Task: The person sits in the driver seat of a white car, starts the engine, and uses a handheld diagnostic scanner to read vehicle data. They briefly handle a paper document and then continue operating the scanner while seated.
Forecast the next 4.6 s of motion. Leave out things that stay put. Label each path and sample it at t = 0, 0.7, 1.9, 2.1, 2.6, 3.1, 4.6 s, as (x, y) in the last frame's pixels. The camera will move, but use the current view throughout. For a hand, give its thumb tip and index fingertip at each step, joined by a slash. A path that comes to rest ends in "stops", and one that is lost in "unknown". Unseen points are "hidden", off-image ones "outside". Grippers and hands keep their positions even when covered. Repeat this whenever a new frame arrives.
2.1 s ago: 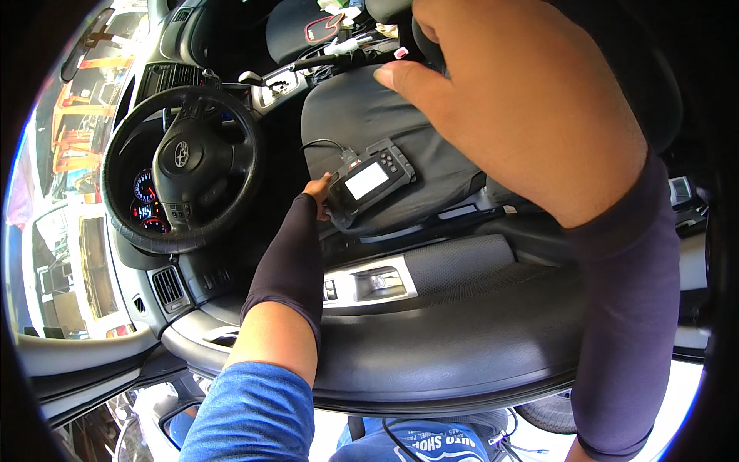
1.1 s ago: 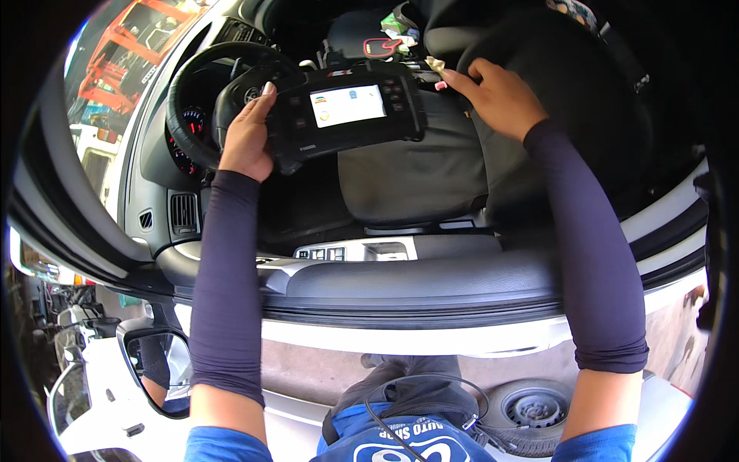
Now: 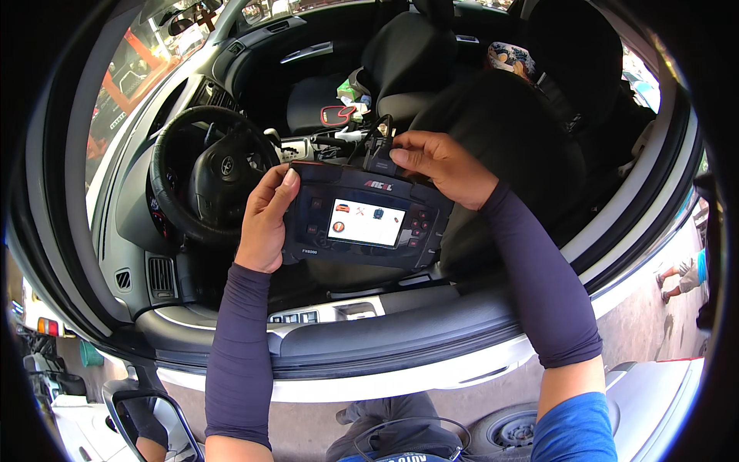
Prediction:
black handheld diagnostic scanner: (365, 223) (350, 190) (342, 178) (342, 179) (342, 176) (341, 175) (332, 174)
left hand: (291, 173)/(306, 171) (265, 167)/(281, 164) (260, 164)/(274, 158) (274, 172)/(279, 157) (304, 199)/(278, 154) (296, 193)/(276, 155) (254, 170)/(267, 154)
right hand: (392, 155)/(384, 157) (404, 135)/(400, 140) (408, 133)/(394, 139) (409, 137)/(396, 140) (403, 142)/(395, 140) (401, 144)/(392, 140) (388, 170)/(387, 134)

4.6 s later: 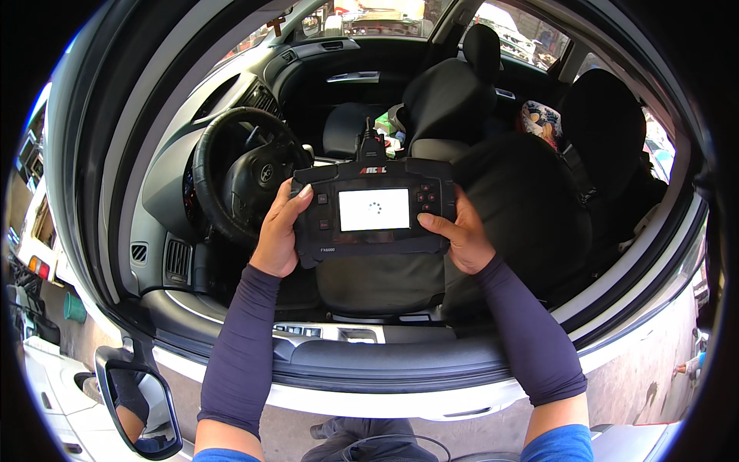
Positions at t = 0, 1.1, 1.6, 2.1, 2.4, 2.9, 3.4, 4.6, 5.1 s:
right hand: (422, 216)/(426, 182) (429, 204)/(425, 184) (430, 201)/(425, 185) (430, 201)/(425, 187) (430, 201)/(426, 185) (430, 201)/(426, 186) (429, 201)/(424, 187) (424, 211)/(424, 185) (426, 207)/(423, 187)

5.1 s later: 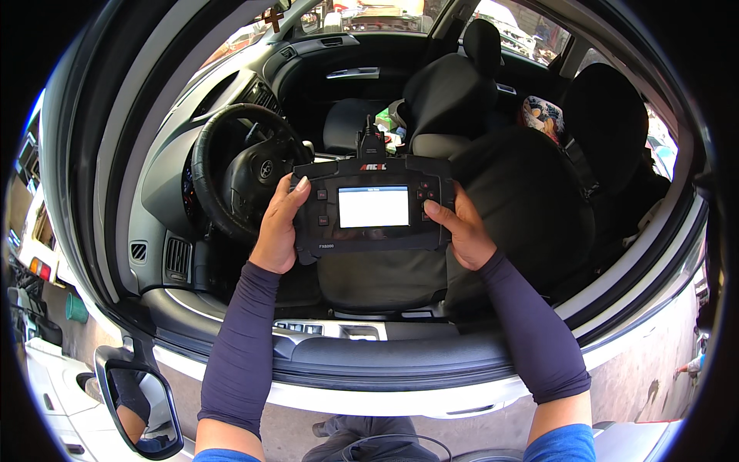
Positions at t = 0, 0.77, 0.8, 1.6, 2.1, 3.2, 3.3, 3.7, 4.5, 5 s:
black handheld diagnostic scanner: (373, 207) (374, 207) (374, 207) (373, 207) (373, 207) (374, 207) (374, 207) (369, 208) (350, 202) (338, 201)
left hand: (302, 182)/(316, 173) (301, 180)/(317, 173) (301, 180)/(317, 173) (302, 180)/(318, 174) (302, 180)/(318, 174) (301, 180)/(317, 173) (301, 180)/(318, 173) (288, 187)/(303, 175) (281, 198)/(273, 168) (258, 189)/(261, 174)
right hand: (428, 202)/(425, 181) (427, 203)/(425, 182) (428, 203)/(425, 182) (426, 203)/(424, 182) (427, 203)/(425, 181) (428, 204)/(423, 179) (427, 204)/(423, 180) (420, 207)/(415, 182) (412, 203)/(423, 171) (408, 194)/(422, 174)

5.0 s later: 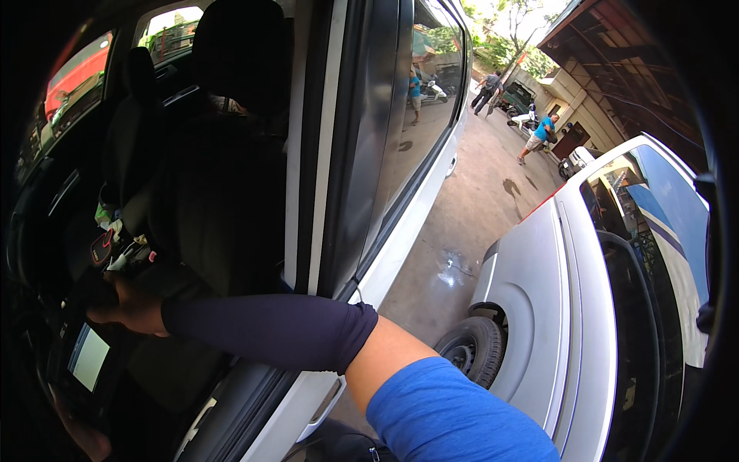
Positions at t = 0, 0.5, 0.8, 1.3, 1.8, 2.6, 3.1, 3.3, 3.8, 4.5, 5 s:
left hand: (60, 396)/(53, 379) (61, 390)/(49, 374) (64, 391)/(45, 368) (78, 400)/(50, 371) (53, 381)/(58, 364) (53, 381)/(59, 353) (50, 380)/(59, 365) unknown
right hand: (95, 321)/(105, 278) (90, 317)/(105, 282) (89, 316)/(101, 281) (90, 308)/(103, 276) (102, 285)/(101, 284) (108, 314)/(103, 287) (108, 325)/(99, 287) stops

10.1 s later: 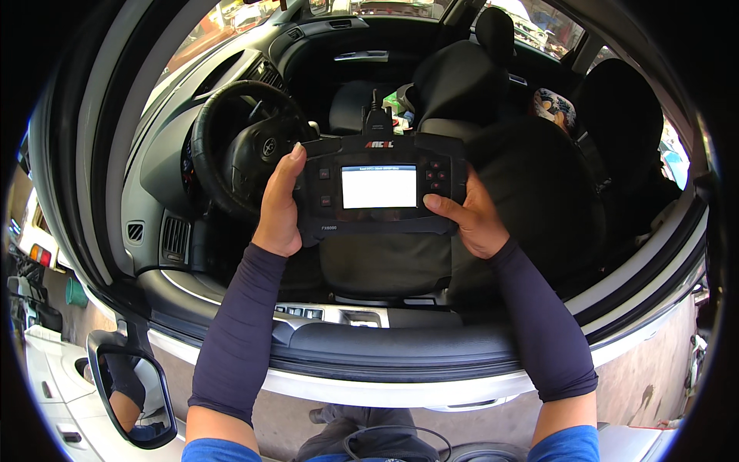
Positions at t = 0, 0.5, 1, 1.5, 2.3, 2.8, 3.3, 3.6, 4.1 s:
left hand: (297, 149)/(323, 151) (290, 146)/(320, 138) (298, 147)/(328, 135) (294, 145)/(327, 148) (294, 148)/(325, 151) (295, 147)/(320, 153) (295, 148)/(323, 152) (295, 148)/(324, 150) (289, 151)/(324, 145)
right hand: (428, 198)/(435, 160) (427, 193)/(430, 157) (438, 184)/(437, 158) (441, 185)/(438, 156) (439, 189)/(438, 156) (434, 193)/(435, 158) (428, 200)/(436, 159) stops

